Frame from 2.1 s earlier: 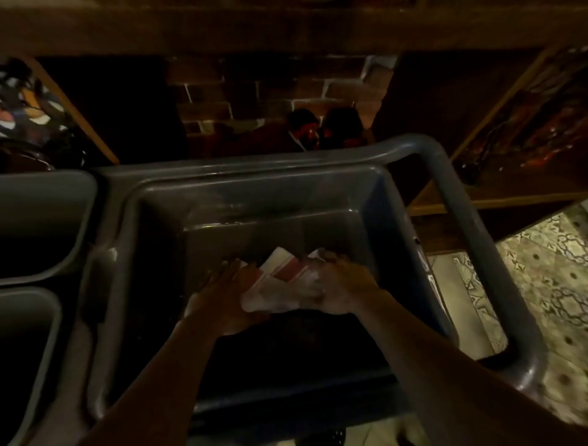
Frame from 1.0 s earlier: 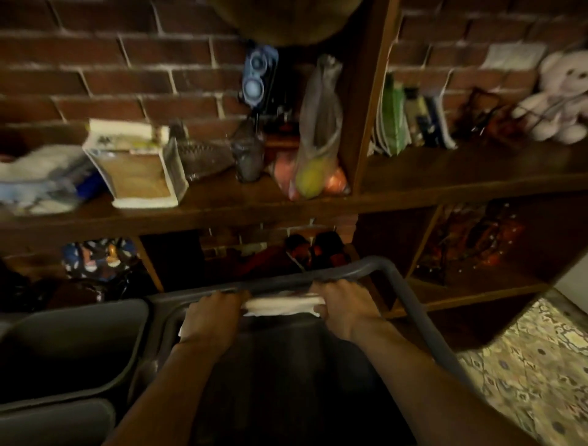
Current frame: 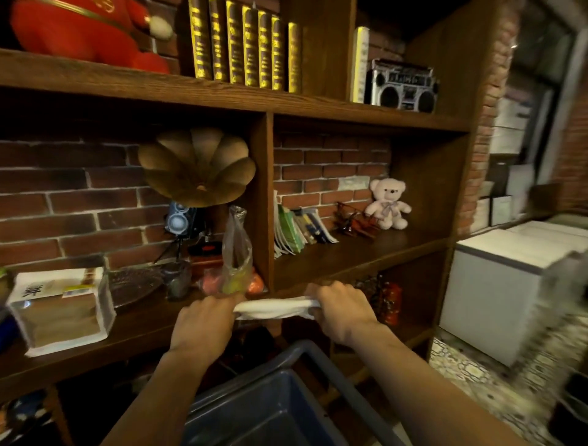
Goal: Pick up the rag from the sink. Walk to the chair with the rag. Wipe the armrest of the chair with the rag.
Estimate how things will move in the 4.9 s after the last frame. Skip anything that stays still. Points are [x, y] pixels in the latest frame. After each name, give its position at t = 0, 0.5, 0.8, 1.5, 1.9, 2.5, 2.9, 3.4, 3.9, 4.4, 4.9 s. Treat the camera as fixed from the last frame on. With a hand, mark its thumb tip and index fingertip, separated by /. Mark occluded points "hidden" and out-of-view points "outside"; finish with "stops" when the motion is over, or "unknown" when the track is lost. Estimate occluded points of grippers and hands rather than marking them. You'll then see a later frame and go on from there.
white rag with pink stripes: [276, 308] [421, 324] [583, 334] outside outside outside outside outside outside outside outside
left hand: [234, 310]/[246, 296] [375, 311]/[388, 306] [525, 316]/[539, 314] outside outside outside outside outside outside outside outside
right hand: [311, 307]/[306, 295] [461, 332]/[456, 319] outside outside outside outside outside outside outside outside outside

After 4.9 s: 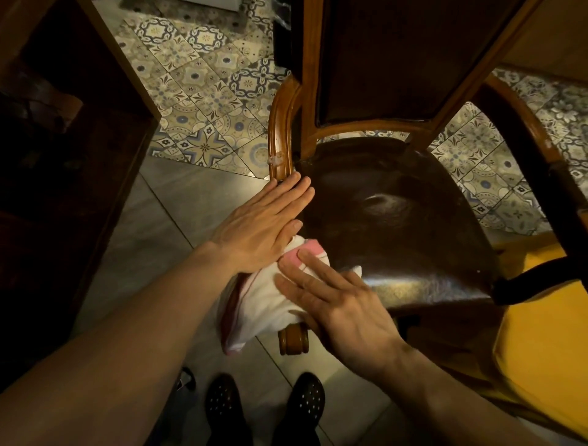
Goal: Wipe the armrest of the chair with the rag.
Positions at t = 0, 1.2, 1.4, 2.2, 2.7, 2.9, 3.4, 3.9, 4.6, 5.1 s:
white rag with pink stripes: [269, 294] [344, 236] [360, 140] [264, 125] [268, 109] [267, 128] [268, 159] [270, 165] [350, 199] outside
left hand: [298, 218]/[311, 186] [298, 207]/[303, 172] [301, 214]/[306, 180] [301, 219]/[310, 185] [300, 216]/[312, 186] [299, 216]/[310, 185] [304, 221]/[310, 190] [293, 226]/[296, 196] [320, 208]/[341, 181] outside
right hand: [294, 312]/[279, 272] [398, 218]/[382, 200] [417, 129]/[407, 118] [309, 142]/[259, 118] [301, 147]/[262, 102] [306, 156]/[261, 124] [311, 185]/[266, 159] [314, 206]/[273, 169] [374, 207]/[354, 181] outside

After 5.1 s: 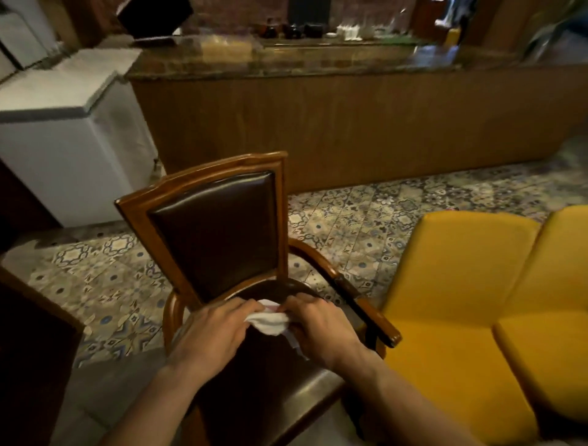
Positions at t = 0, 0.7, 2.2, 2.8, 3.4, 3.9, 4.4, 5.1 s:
white rag with pink stripes: [270, 321] [360, 264] [365, 302] [373, 307] [374, 308] [378, 310] [382, 312] [383, 323]
left hand: [250, 325]/[269, 303] [341, 266]/[356, 251] [377, 324]/[378, 300] [385, 319]/[379, 302] [388, 323]/[383, 307] unknown
right hand: [287, 329]/[279, 313] [377, 272]/[371, 255] [395, 306]/[381, 301] [361, 284]/[338, 274] [355, 281]/[339, 281] unknown

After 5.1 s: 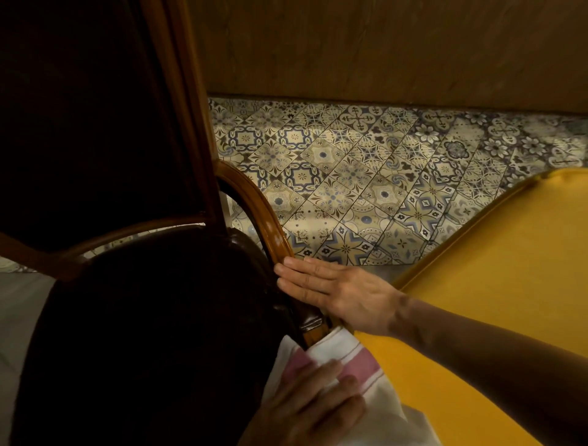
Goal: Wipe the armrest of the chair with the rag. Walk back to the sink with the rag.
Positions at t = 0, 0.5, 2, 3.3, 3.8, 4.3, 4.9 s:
white rag with pink stripes: [340, 384] [337, 370] [292, 256] [289, 250] [295, 264] [339, 337] outside
left hand: [318, 410]/[337, 390] [311, 395]/[341, 368] [297, 280]/[309, 252] [300, 259]/[311, 233] [300, 270]/[320, 248] [337, 322]/[353, 304] unknown
right hand: [324, 290]/[283, 273] [319, 291]/[283, 274] [306, 343]/[295, 295] [302, 349]/[296, 296] [299, 364]/[295, 303] [338, 355]/[349, 315] outside

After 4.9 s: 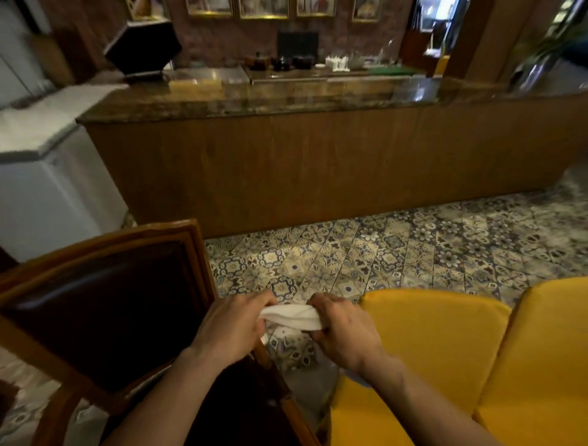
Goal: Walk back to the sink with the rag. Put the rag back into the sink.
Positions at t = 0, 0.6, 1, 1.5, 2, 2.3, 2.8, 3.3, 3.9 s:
white rag with pink stripes: [291, 317] [283, 212] [206, 191] outside hidden hidden hidden hidden hidden
left hand: [271, 320]/[278, 305] [247, 211]/[259, 200] [157, 193]/[168, 178] outside unknown
right hand: [309, 327]/[309, 316] [308, 223]/[308, 206] [239, 202]/[234, 183] outside unknown

